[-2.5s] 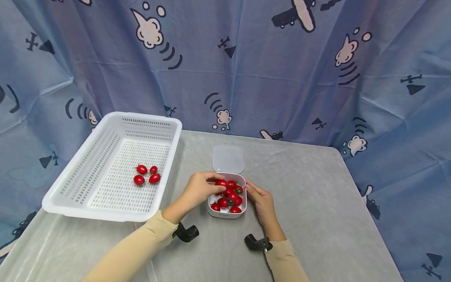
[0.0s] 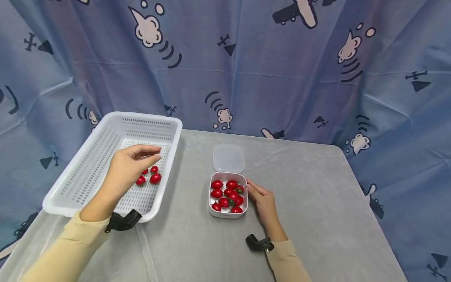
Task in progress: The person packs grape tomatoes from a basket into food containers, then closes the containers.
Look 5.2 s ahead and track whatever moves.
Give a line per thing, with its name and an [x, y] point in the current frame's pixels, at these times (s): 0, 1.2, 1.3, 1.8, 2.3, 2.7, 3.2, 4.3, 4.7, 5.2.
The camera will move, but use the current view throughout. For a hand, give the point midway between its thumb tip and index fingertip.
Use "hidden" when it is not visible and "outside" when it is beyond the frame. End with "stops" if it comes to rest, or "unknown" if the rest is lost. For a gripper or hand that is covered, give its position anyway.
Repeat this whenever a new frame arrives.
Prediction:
red grape tomato: [144, 171] [144, 171] [144, 171] [144, 171] [143, 169] [145, 167] [148, 170] [149, 157] [165, 144] [200, 160]
left hand: [170, 153] [146, 151] [147, 153] [149, 160] [154, 165] [156, 165] [161, 169] [159, 155] [173, 143] [208, 158]

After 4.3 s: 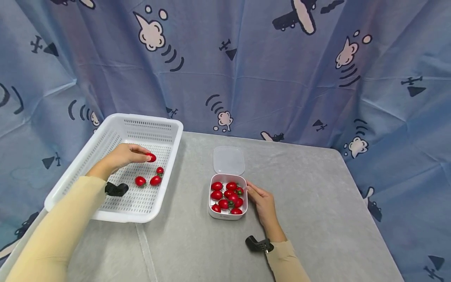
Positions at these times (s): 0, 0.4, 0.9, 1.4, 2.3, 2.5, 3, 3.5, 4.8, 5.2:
red grape tomato: [151, 157] [167, 144] [201, 161] [223, 172] [225, 189] [226, 191] [224, 193] stops
left hand: [160, 157] [174, 144] [208, 159] [231, 171] [236, 188] [236, 190] [235, 190] [231, 180] [166, 158] [168, 163]

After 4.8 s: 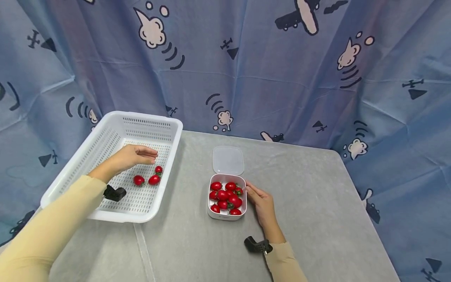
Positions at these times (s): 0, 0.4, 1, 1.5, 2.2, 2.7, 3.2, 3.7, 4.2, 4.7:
small red grape tomato: [159, 169] [159, 169] [159, 170] [160, 170] [158, 161] [164, 148] [188, 157] [210, 166] [230, 179] [231, 183]
left hand: [165, 157] [167, 162] [170, 167] [173, 170] [169, 160] [174, 147] [198, 156] [220, 166] [240, 177] [242, 183]

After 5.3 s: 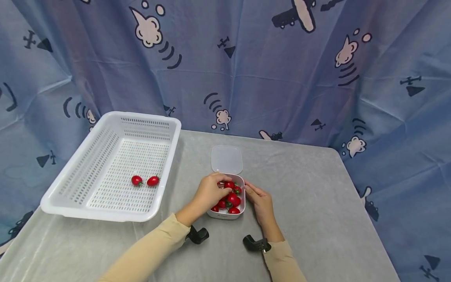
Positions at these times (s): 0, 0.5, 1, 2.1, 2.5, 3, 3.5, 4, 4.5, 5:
red grape tomato: [152, 181] [152, 181] [152, 181] [152, 181] [152, 181] [152, 181] [152, 181] [154, 181] [151, 165] [163, 159]
left hand: [239, 185] [239, 187] [234, 181] [171, 155] [161, 160] [161, 170] [164, 178] [166, 179] [163, 163] [174, 156]

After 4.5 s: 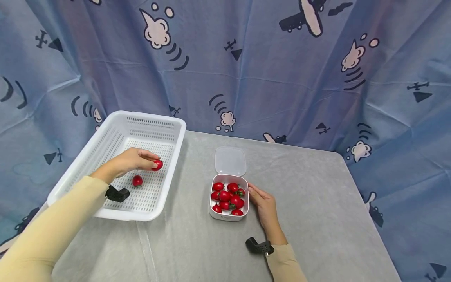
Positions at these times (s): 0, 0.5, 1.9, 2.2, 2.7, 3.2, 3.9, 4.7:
red grape tomato: [156, 164] [169, 159] [236, 183] [233, 185] [231, 187] [228, 190] stops
left hand: [168, 163] [179, 156] [246, 181] [244, 184] [241, 187] [239, 185] [225, 163] [179, 148]

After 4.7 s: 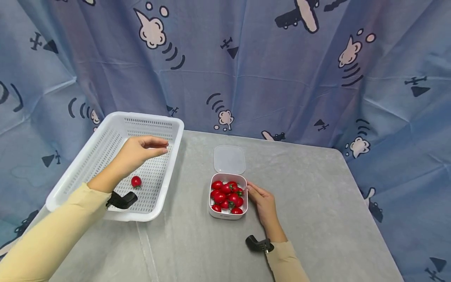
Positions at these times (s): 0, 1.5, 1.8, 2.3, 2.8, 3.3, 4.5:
red grape tomato: [136, 182] [136, 182] [135, 183] [136, 183] [136, 185] [137, 183] [165, 157]
left hand: [176, 147] [146, 173] [149, 178] [150, 181] [149, 183] [150, 180] [174, 153]

